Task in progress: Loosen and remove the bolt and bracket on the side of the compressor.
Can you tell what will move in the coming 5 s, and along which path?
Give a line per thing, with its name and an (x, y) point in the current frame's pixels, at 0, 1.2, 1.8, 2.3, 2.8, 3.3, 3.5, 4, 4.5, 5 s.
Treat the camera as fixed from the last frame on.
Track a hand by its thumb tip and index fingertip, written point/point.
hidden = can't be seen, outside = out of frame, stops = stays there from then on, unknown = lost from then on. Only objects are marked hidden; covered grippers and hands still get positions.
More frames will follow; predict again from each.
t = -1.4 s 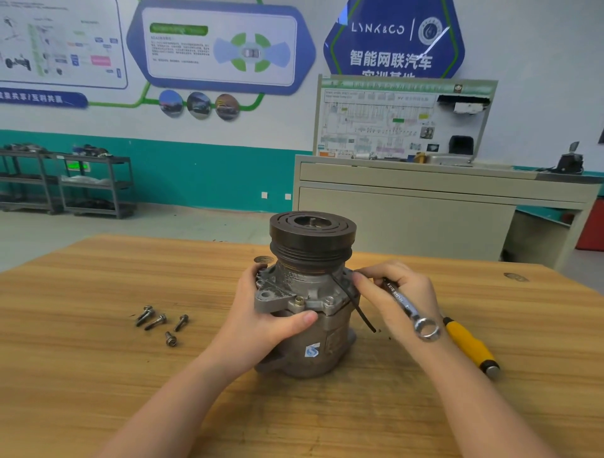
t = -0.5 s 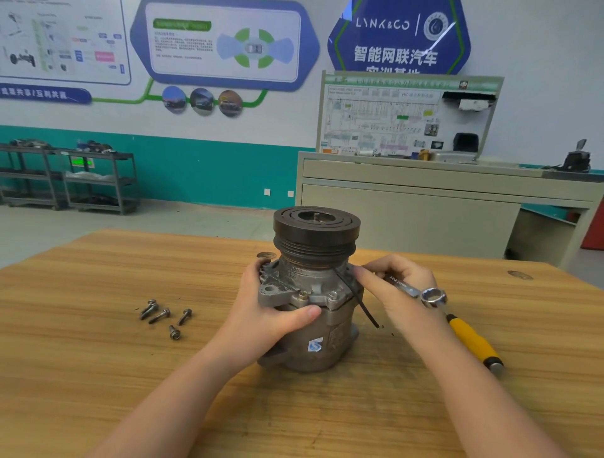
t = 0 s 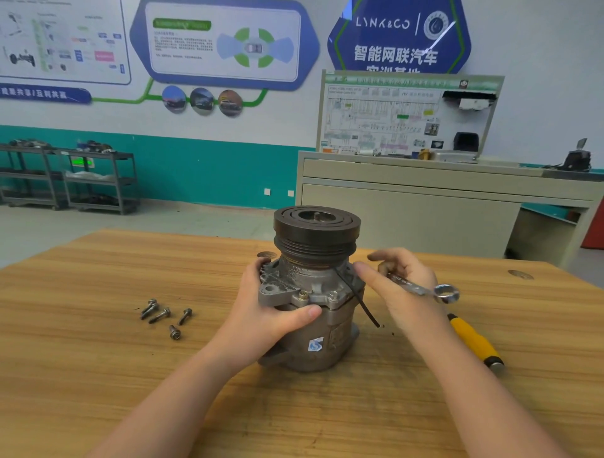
silver offset ring wrench: (412, 286) (405, 292) (419, 289) (408, 340) (450, 305) (424, 309) (425, 303) (418, 326) (417, 336) (416, 342)
metal compressor with black pulley: (312, 290) (312, 290) (313, 291) (308, 285) (308, 285) (308, 285) (308, 285) (308, 285) (308, 285) (294, 291)
small metal bolt: (352, 268) (350, 268) (363, 260) (328, 275) (206, 298) (103, 318) stops
left hand: (320, 316)/(272, 252) (320, 318)/(275, 252) (319, 320)/(274, 250) (338, 291)/(339, 292) (169, 301)/(158, 310) (252, 288)/(254, 281) (244, 290)/(247, 285) (198, 301)/(202, 302) (224, 253)/(234, 255) (263, 261)/(282, 249)
right hand: (356, 262)/(363, 259) (356, 265)/(361, 265) (361, 262)/(361, 258) (330, 279)/(331, 264) (399, 244)/(391, 253) (401, 253)/(369, 273) (403, 251)/(371, 273) (390, 251)/(352, 272) (379, 261)/(343, 275) (391, 266)/(352, 273)

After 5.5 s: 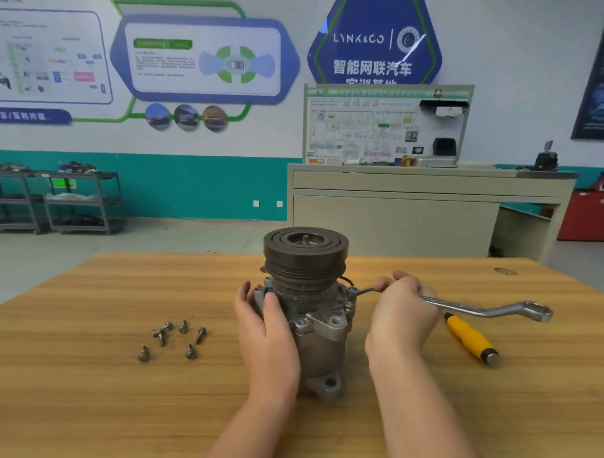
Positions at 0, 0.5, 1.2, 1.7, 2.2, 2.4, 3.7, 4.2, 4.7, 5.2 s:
silver offset ring wrench: (448, 305) (364, 273) (443, 284) (380, 329) (378, 270) (399, 258) (384, 316) (424, 270) (414, 274) (453, 282)
metal compressor with black pulley: (305, 311) (312, 305) (309, 305) (310, 307) (311, 306) (310, 304) (313, 305) (317, 304) stops
left hand: (266, 291)/(250, 274) (268, 289)/(276, 273) (272, 289)/(273, 273) (272, 290)/(273, 274) (271, 285)/(274, 271) (268, 279)/(272, 269) (329, 335)/(276, 256) (325, 350)/(276, 254) (326, 358)/(274, 251) (337, 348)/(277, 254)
right hand: (409, 283)/(394, 274) (342, 269)/(344, 270) (402, 268)/(395, 275) (355, 297)/(353, 297) (370, 260)/(372, 263) (398, 251)/(394, 253) (354, 294)/(356, 296) (406, 267)/(406, 255) (405, 262)/(400, 264) (418, 270)/(404, 278)

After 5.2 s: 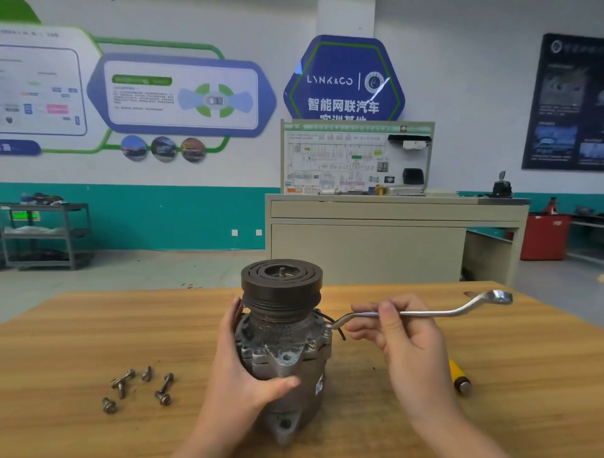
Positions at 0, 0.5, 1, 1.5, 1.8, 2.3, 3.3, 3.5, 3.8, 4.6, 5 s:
silver offset ring wrench: (415, 314) (380, 360) (360, 296) (414, 302) (412, 327) (371, 301) (413, 350) (373, 306) (362, 284) (392, 359) (342, 293)
left hand: (306, 390)/(246, 292) (305, 396)/(235, 288) (301, 378)/(230, 293) (299, 375)/(233, 294) (302, 376)/(234, 292) (288, 392)/(235, 292) (293, 380)/(241, 296) (246, 333)/(231, 297) (249, 335)/(241, 299) (233, 325)/(241, 301) (235, 321)/(240, 303)
right hand: (382, 303)/(370, 311) (350, 319)/(352, 312) (347, 294)/(351, 290) (398, 287)/(387, 293) (368, 303)/(357, 314) (368, 287)/(364, 295) (382, 328)/(387, 327) (365, 303)/(367, 298) (359, 274)/(354, 276) (362, 328)/(372, 328) (332, 281)/(332, 284)

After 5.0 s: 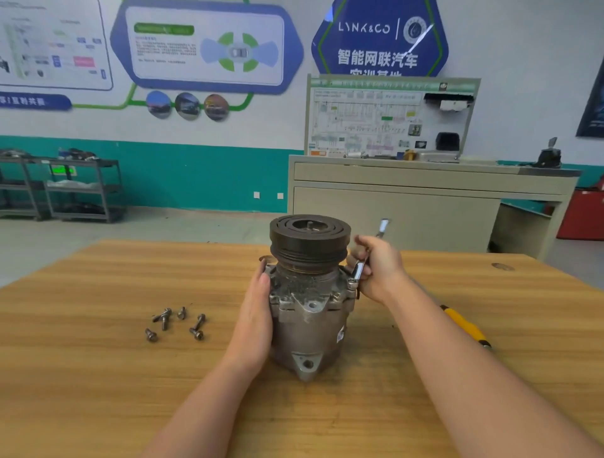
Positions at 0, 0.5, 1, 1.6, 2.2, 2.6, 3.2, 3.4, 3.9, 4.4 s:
silver offset ring wrench: (368, 252) (438, 266) (396, 315) (376, 251) (449, 276) (434, 296) (377, 259) (416, 257) (409, 304) (400, 256)
left hand: (264, 270)/(267, 255) (264, 266)/(267, 255) (265, 271)/(271, 257) (271, 273)/(282, 263) (281, 277)/(269, 271) (266, 277)/(274, 264) (269, 277)/(275, 262) (269, 276)/(276, 262) (267, 275)/(272, 260) (272, 278)/(273, 261)
right hand: (358, 240)/(358, 243) (420, 255)/(412, 257) (371, 285)/(367, 280) (366, 246)/(369, 246) (410, 260)/(409, 261) (394, 271)/(386, 260) (374, 249)/(374, 252) (415, 244)/(405, 247) (381, 280)/(369, 277) (403, 245)/(392, 248)

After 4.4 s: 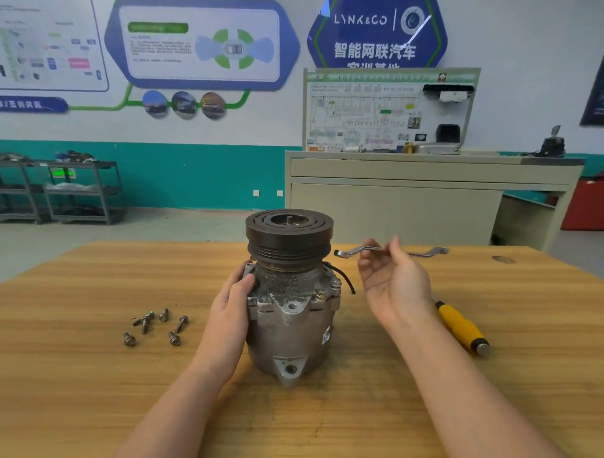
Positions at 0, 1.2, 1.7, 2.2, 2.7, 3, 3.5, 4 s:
silver offset ring wrench: (390, 250) (405, 255) (432, 273) (438, 287) (374, 234) (433, 266) (418, 317) (388, 243)
right hand: (393, 238)/(381, 242) (388, 235)/(383, 242) (380, 243)/(383, 263) (404, 251)/(399, 245) (360, 207)/(360, 220) (391, 238)/(385, 246) (381, 252)/(358, 275) (375, 214)/(369, 234)

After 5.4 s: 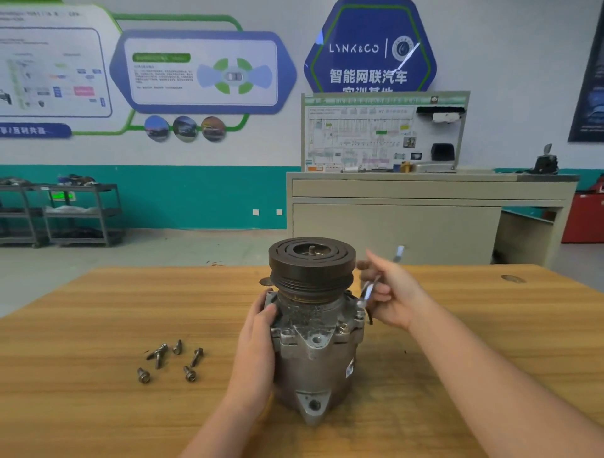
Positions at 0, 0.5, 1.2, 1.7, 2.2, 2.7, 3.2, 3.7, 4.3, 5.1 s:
silver offset ring wrench: (379, 276) (462, 305) (472, 347) (402, 363) (441, 295) (409, 265) (465, 303) (416, 278) (442, 286) (386, 276)
right hand: (364, 251)/(359, 264) (413, 268)/(407, 282) (444, 295)/(425, 309) (379, 296)/(374, 312) (421, 267)/(399, 281) (396, 233)/(386, 257) (401, 265)/(404, 283) (390, 253)/(389, 270) (430, 243)/(404, 271) (368, 251)/(363, 268)

